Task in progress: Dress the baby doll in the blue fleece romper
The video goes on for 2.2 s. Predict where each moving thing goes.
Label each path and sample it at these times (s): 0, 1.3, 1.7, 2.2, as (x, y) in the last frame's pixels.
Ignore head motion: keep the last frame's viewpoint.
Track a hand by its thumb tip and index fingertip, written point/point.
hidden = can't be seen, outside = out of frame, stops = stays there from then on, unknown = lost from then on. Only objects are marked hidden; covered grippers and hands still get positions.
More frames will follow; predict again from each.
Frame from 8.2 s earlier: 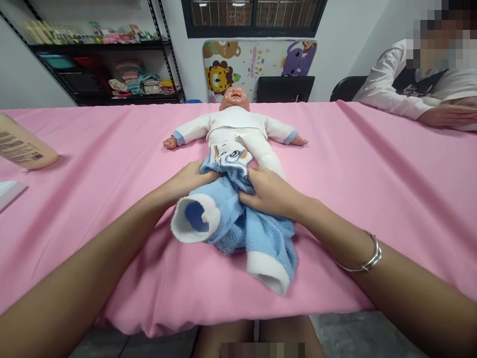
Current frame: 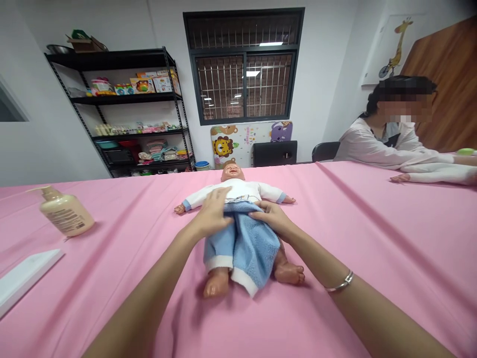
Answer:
blue fleece romper: (240, 242) (253, 256) (244, 248) (246, 243)
left hand: (231, 218)/(232, 190) (253, 224)/(264, 222) (252, 218)/(244, 212) (245, 210)/(243, 208)
right hand: (248, 216)/(246, 211) (245, 217)/(245, 198) (255, 214)/(251, 219) (254, 207)/(255, 211)

